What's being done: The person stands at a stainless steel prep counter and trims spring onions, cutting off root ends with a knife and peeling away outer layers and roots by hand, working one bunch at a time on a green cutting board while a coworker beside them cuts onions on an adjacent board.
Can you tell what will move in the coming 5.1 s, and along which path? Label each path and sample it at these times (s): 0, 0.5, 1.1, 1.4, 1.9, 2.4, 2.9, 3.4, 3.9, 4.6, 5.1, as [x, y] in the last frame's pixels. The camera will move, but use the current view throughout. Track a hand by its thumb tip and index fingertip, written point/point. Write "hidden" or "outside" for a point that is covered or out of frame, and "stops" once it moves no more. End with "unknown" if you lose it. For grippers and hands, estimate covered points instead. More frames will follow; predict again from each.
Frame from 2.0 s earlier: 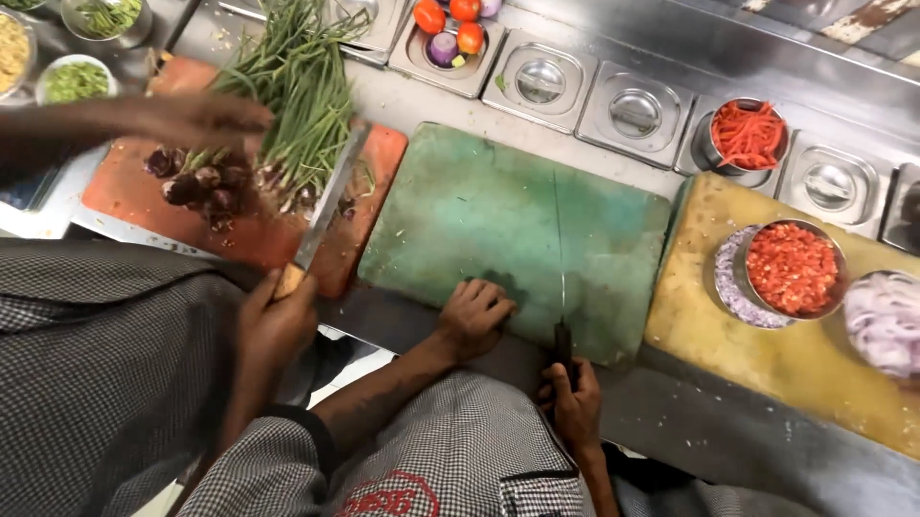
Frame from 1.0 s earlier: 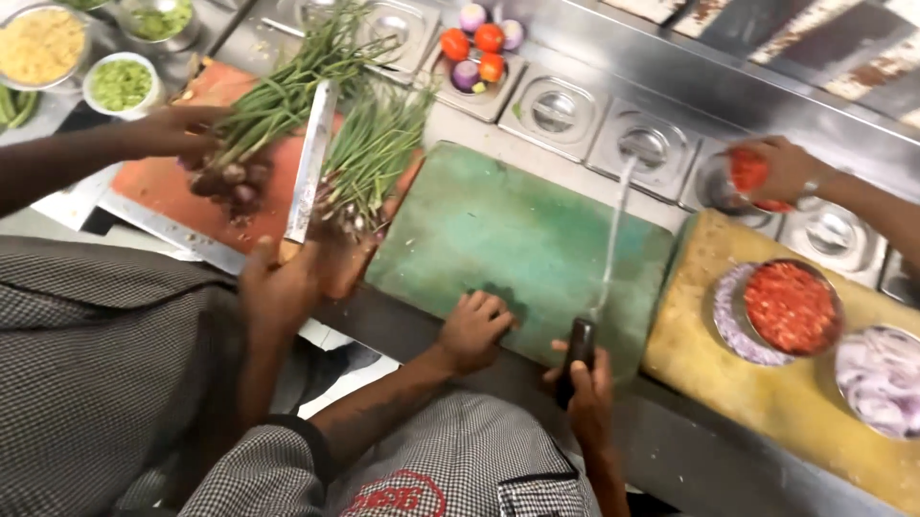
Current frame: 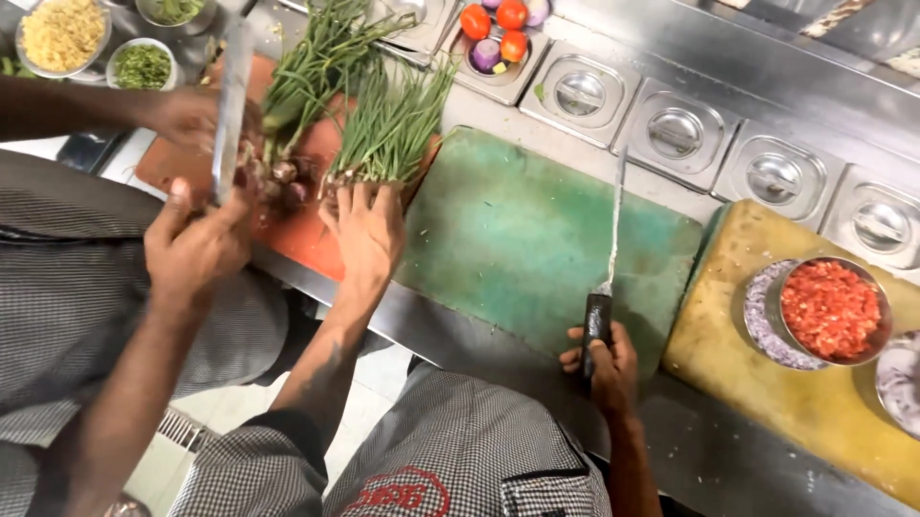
black-handled knife: [611, 270] [648, 286] [633, 309] [654, 291] [600, 280] [595, 293] [576, 283] [549, 267] [552, 302] [628, 336] [619, 347]
spring onion with white bulb: [368, 144] [495, 242] [530, 267] [551, 303] [535, 314] [534, 320] [524, 324] [520, 320] [553, 317] [567, 321] [567, 328]
left hand: [395, 203]/[398, 189] [540, 303]/[548, 283] [563, 305]/[570, 292] [589, 323]/[597, 302] [572, 332]/[583, 317] [569, 340]/[579, 325] [559, 336]/[566, 321] [544, 335]/[554, 325] [571, 308]/[581, 304] [576, 332]/[584, 308] [579, 341]/[585, 315]
right hand: [596, 340]/[590, 323] [606, 355]/[610, 322] [608, 357]/[610, 346] [614, 349]/[617, 329] [601, 336]/[585, 340] [598, 337]/[578, 361] [590, 329]/[568, 354] [572, 311]/[574, 318] [572, 349]/[581, 355] [604, 319]/[612, 310] [608, 324]/[606, 324]

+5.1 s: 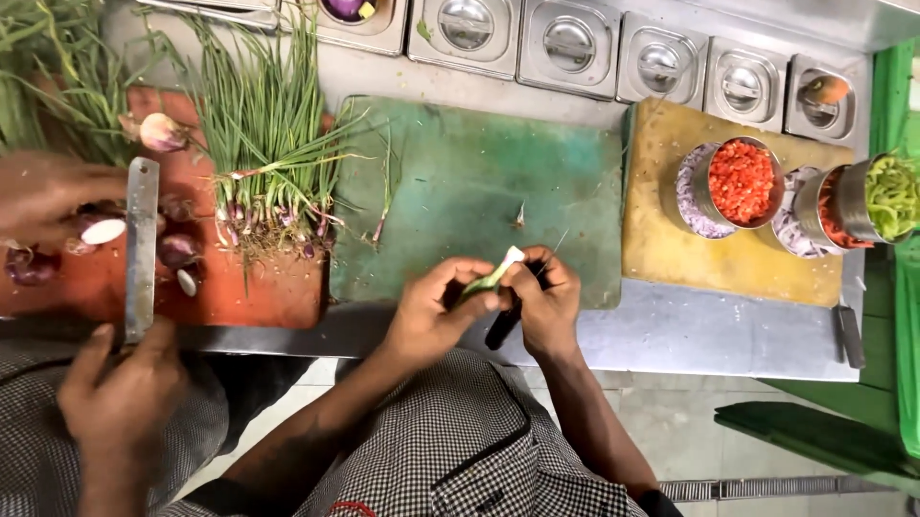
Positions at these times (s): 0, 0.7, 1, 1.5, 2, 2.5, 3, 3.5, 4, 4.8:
black-handled knife: [532, 284] [548, 284] [621, 226] [529, 228] [598, 277] [603, 264] [620, 251] [631, 291] [550, 269] [587, 321]
spring onion with white bulb: [477, 289] [455, 284] [416, 286] [472, 289] [571, 259] [744, 218] [686, 213] [621, 209] [633, 231] [577, 207]
left hand: [493, 300]/[490, 271] [467, 280]/[474, 269] [440, 256]/[449, 243] [476, 267]/[480, 258] [500, 227]/[498, 217] [473, 204]/[476, 195] [440, 194]/[446, 189] [421, 180]/[429, 182] [462, 199]/[470, 203] [421, 183]/[427, 196]
right hand: [515, 266]/[512, 266] [539, 266]/[537, 264] [573, 252]/[598, 241] [476, 302]/[495, 280] [564, 285]/[576, 265] [571, 284]/[583, 275] [626, 311]/[583, 300] [641, 311]/[622, 325] [565, 298]/[574, 295] [597, 325]/[589, 343]

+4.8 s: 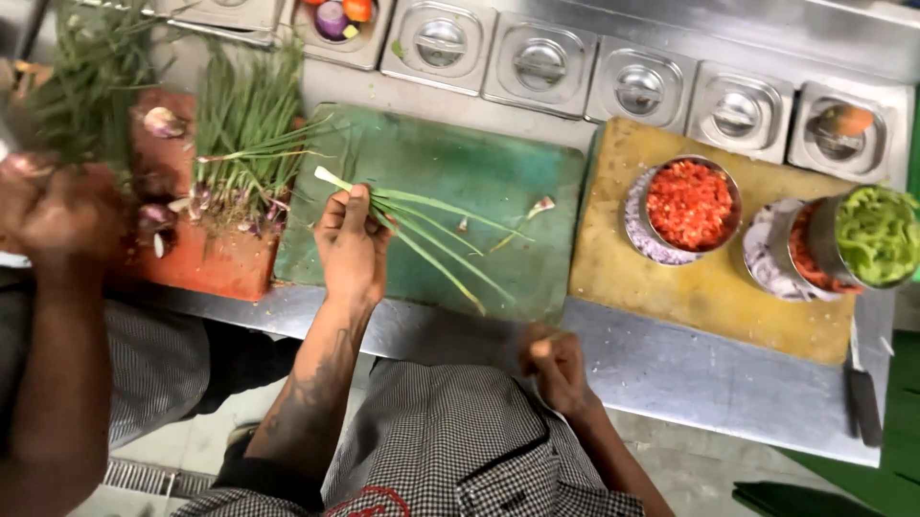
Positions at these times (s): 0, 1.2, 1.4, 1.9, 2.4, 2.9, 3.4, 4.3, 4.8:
black-handled knife: [529, 342] [576, 292] [582, 293] [544, 285] [540, 271] [529, 269] [502, 247] [519, 253] [536, 255]
spring onion with white bulb: [405, 218] [452, 62] [447, 45] stops
spring onion with purplish bulb: hidden hidden hidden hidden [201, 130] [344, 209] [455, 302] [463, 308] [454, 305]
left hand: [362, 190]/[368, 203] [407, 84]/[406, 92] [401, 161]/[397, 158] [276, 204]/[264, 199] [210, 152]/[194, 137] [359, 212]/[342, 195] [482, 303]/[484, 267] [481, 310]/[479, 295] [471, 298]/[469, 287]
right hand: [533, 346]/[533, 366] [562, 331]/[548, 351] [561, 324]/[550, 342] [525, 315]/[528, 326] [518, 309]/[525, 316] [494, 329]/[518, 302] [508, 300]/[502, 301] [532, 289]/[520, 320] [543, 290]/[528, 322]

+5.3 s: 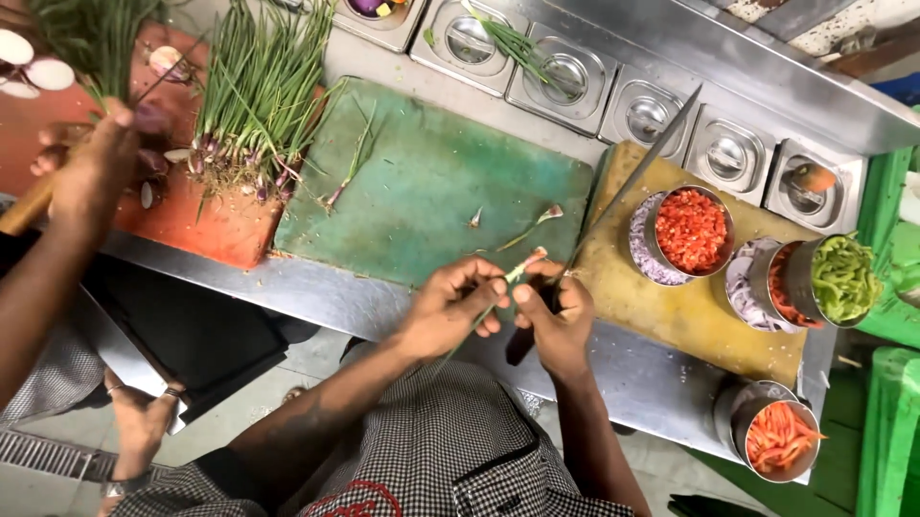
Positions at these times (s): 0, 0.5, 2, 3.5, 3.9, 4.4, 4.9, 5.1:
black-handled knife: [597, 225] [582, 260] [548, 261] [521, 252] [547, 237] [533, 236] [560, 237] [547, 249]
spring onion with purplish bulb: [486, 309] [474, 290] [453, 292] [475, 290] [469, 288] [473, 294] stops
left hand: [498, 287]/[502, 287] [491, 295]/[495, 280] [469, 291]/[473, 292] [491, 294]/[480, 304] [484, 291]/[482, 306] [484, 294]/[481, 294] [485, 295]/[478, 302] [490, 293]/[486, 293]
right hand: [522, 288]/[530, 274] [533, 276]/[531, 279] [519, 263]/[523, 258] [492, 274]/[490, 279] [497, 273]/[493, 271] [491, 277]/[489, 280] [503, 272]/[500, 270] [497, 278]/[493, 267]

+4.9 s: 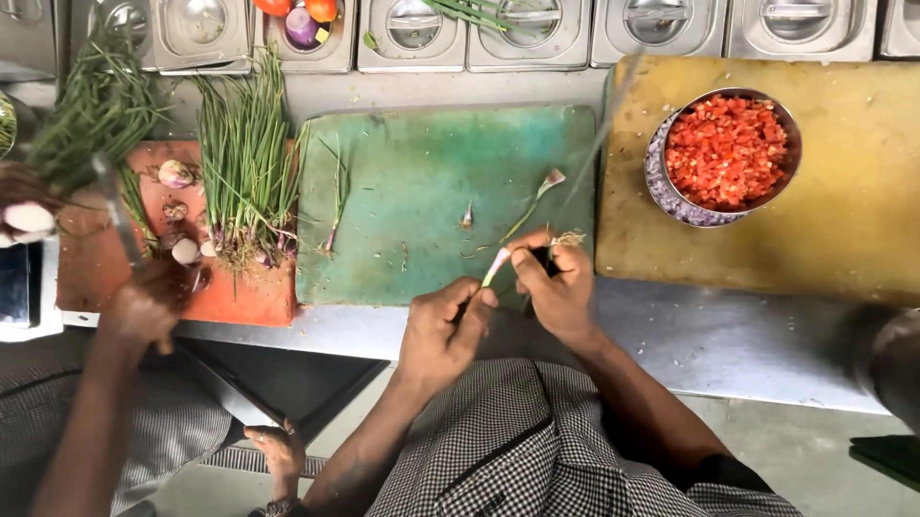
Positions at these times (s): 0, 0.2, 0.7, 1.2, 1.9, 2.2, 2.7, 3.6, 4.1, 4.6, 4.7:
black-handled knife: [569, 198] [553, 219] [527, 255] [529, 258] [535, 261] [532, 260] [550, 250] [541, 225] [494, 246] [476, 258] [478, 272]
spring onion with purplish bulb: [476, 293] [479, 298] [480, 299] [480, 300] [485, 301] [484, 301] [482, 298] [454, 288] [395, 266] [408, 263] [405, 261]
left hand: [488, 297]/[487, 304] [490, 295]/[489, 294] [488, 300]/[483, 305] [488, 300]/[483, 301] [491, 303]/[481, 311] [489, 302]/[478, 314] [489, 299]/[493, 308] [450, 280]/[456, 271] [356, 244]/[361, 237] [373, 245]/[378, 240] [371, 242]/[378, 239]
right hand: [515, 258]/[511, 257] [504, 270]/[499, 259] [506, 265]/[491, 261] [509, 263]/[495, 265] [515, 268]/[499, 267] [510, 268]/[497, 268] [505, 276]/[503, 275] [516, 273]/[534, 242] [490, 319]/[492, 284] [495, 288]/[483, 300] [497, 284]/[488, 308]

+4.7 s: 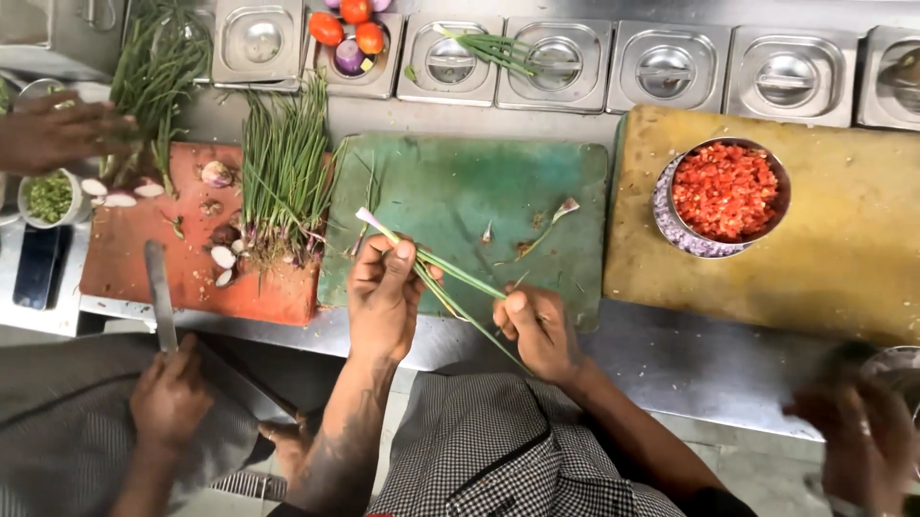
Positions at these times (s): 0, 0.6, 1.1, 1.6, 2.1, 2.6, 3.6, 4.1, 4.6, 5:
black-handled knife: [497, 284] [531, 307] [584, 290] [597, 256] [524, 213] [520, 200] [563, 172] [588, 200] [550, 204] [595, 205]
spring onion with purplish bulb: [431, 269] [435, 251] [421, 219] [459, 225] [471, 264] [469, 279] [467, 304] [449, 301] [454, 307] [430, 273]
left hand: [403, 248]/[409, 246] [399, 216]/[404, 219] [398, 200]/[402, 202] [442, 222]/[452, 208] [464, 259]/[475, 246] [470, 271]/[473, 258] [473, 294]/[479, 288] [453, 306]/[459, 302] [463, 305]/[466, 299] [427, 266]/[438, 264]
right hand: [516, 295]/[503, 321] [524, 304]/[512, 305] [562, 315]/[536, 334] [519, 293]/[539, 291] [485, 273]/[495, 260] [487, 274]/[493, 263] [515, 243]/[519, 235] [584, 205]/[586, 201] [506, 259]/[508, 253] [567, 227]/[576, 214]

